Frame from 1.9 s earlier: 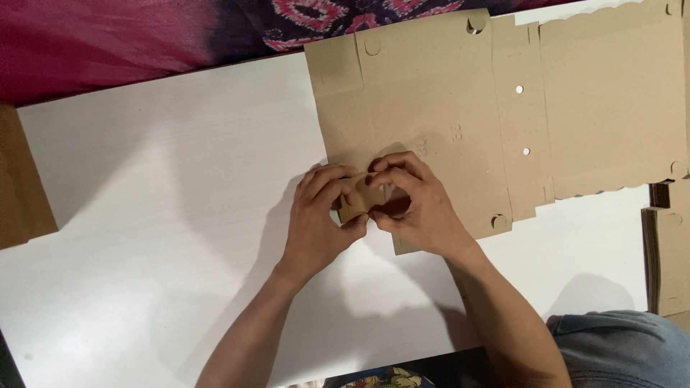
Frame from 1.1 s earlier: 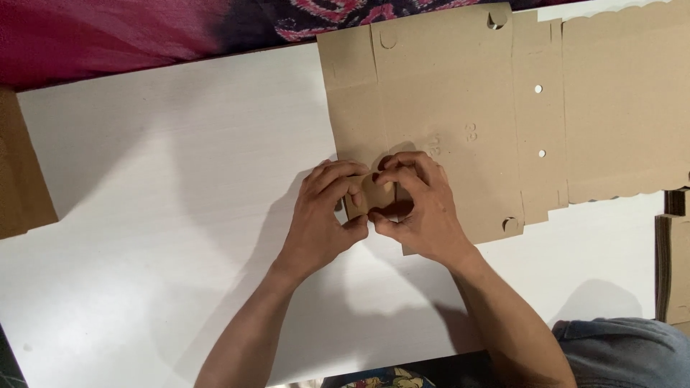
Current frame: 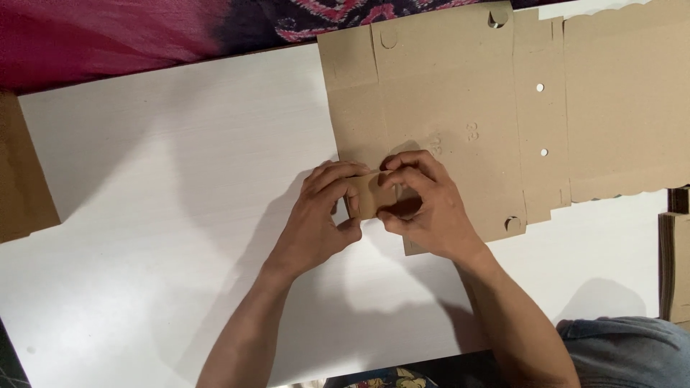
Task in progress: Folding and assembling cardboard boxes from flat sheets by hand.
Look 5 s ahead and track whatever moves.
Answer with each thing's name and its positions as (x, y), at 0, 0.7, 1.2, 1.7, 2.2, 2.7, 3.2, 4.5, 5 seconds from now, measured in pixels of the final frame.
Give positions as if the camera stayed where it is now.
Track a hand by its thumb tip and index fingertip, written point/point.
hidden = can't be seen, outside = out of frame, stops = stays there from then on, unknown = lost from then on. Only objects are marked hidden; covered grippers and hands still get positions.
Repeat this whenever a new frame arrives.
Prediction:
left hand: (356, 225)/(353, 214) (367, 218)/(358, 211) (376, 213)/(360, 210) (354, 223)/(350, 217) (365, 219)/(353, 218) (370, 217)/(353, 216) (362, 220)/(352, 217) (349, 230)/(352, 226) (371, 220)/(355, 223)
right hand: (376, 215)/(379, 188) (373, 214)/(377, 182) (380, 212)/(377, 179) (391, 214)/(382, 185) (388, 214)/(380, 186) (376, 213)/(376, 188) (367, 216)/(375, 186) (394, 215)/(383, 188) (378, 219)/(378, 190)

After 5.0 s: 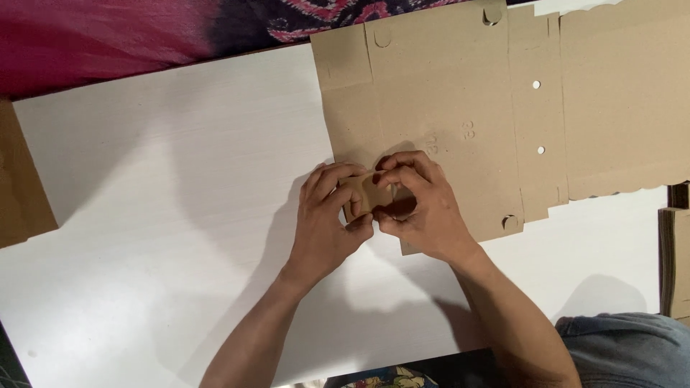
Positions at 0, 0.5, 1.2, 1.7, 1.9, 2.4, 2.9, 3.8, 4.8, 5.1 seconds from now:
left hand: (369, 218)/(353, 221) (355, 225)/(350, 223) (346, 227)/(350, 217) (364, 223)/(353, 195) (355, 193)/(354, 184) (348, 193)/(358, 190) (356, 220)/(358, 197) (362, 262)/(365, 197) (360, 261)/(366, 205) (358, 256)/(365, 205)
right hand: (376, 217)/(375, 187) (388, 215)/(378, 181) (393, 214)/(382, 188) (388, 221)/(386, 184) (386, 223)/(385, 184) (388, 222)/(389, 186) (391, 219)/(392, 209) (396, 262)/(382, 211) (391, 279)/(373, 228) (390, 279)/(374, 232)

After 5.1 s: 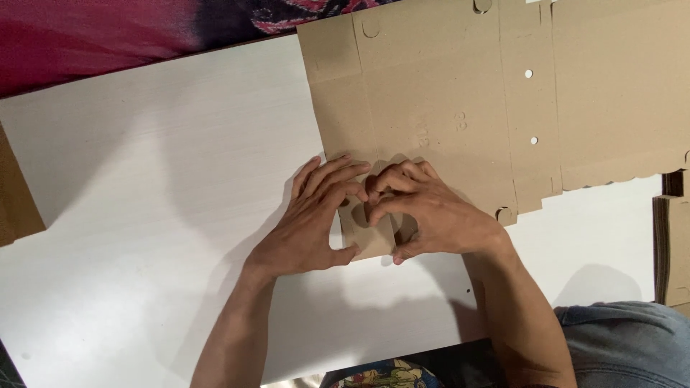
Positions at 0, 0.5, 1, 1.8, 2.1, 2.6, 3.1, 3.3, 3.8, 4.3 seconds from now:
left hand: (355, 252)/(362, 201) (367, 234)/(362, 213) (370, 219)/(365, 217) (368, 225)/(367, 223) (369, 225)/(368, 221) (374, 233)/(365, 226) stops
right hand: (388, 275)/(372, 228) (381, 266)/(379, 228) (378, 209)/(380, 207) (376, 214)/(379, 211) (375, 217)/(378, 215) (375, 221)/(381, 218) (374, 217)/(378, 215) (373, 220)/(377, 216) (374, 216)/(376, 214) (372, 222)/(379, 220)

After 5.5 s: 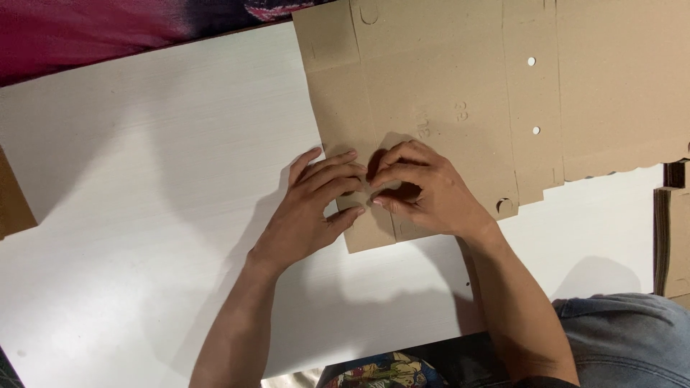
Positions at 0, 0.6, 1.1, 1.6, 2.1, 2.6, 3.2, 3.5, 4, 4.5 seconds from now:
flat die-cut cardboard box sheet: (520, 98) (511, 99) (502, 102) (502, 109) (455, 131) (431, 132) (434, 122) (439, 125) stops
left hand: (364, 211)/(365, 194) (395, 238)/(388, 198) (400, 259)/(404, 217) (410, 263)/(398, 213) (363, 201)/(345, 202) (341, 189)/(317, 202) (365, 261)/(374, 197) (368, 252)/(376, 198) (374, 259)/(372, 195) (371, 257)/(370, 201)
right hand: (374, 199)/(370, 188) (421, 142)/(431, 133) (506, 83)/(502, 96) (509, 83)/(495, 99) (431, 122)/(429, 138) (361, 200)/(372, 173) (379, 237)/(372, 166) (378, 237)/(375, 162) (385, 223)/(391, 172) (400, 244)/(401, 196)

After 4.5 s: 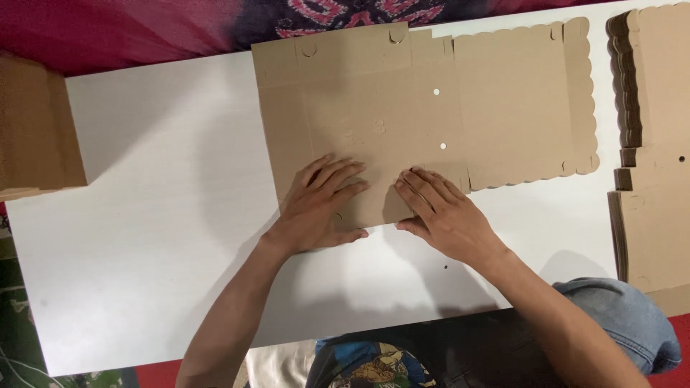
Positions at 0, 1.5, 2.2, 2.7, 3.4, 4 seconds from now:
left hand: (367, 236)/(367, 187) (358, 221)/(352, 197) (354, 210)/(345, 199) (352, 204)/(345, 187) (346, 192)/(340, 184) (346, 193)/(330, 165)
right hand: (393, 225)/(394, 182) (403, 216)/(404, 180) (399, 201)/(402, 181) (399, 188)/(406, 175) (402, 177)/(413, 176) (398, 177)/(415, 172)

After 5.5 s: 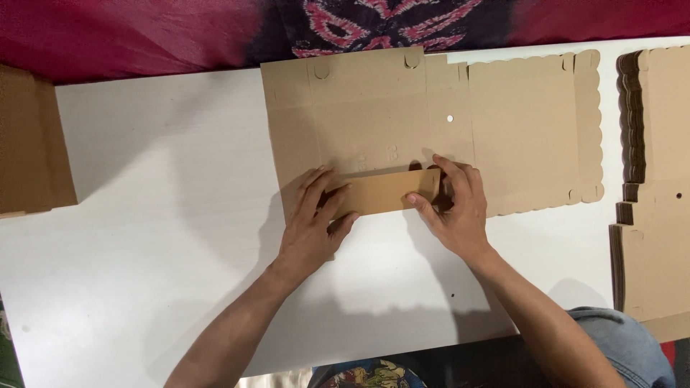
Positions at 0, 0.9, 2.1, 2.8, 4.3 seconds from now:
left hand: (358, 211)/(351, 188) (361, 208)/(356, 193) (380, 206)/(358, 186) (349, 218)/(353, 194) (384, 213)/(377, 207)
right hand: (407, 193)/(433, 159) (390, 199)/(409, 177) (376, 208)/(397, 183) (417, 205)/(413, 191) (384, 205)/(402, 189)

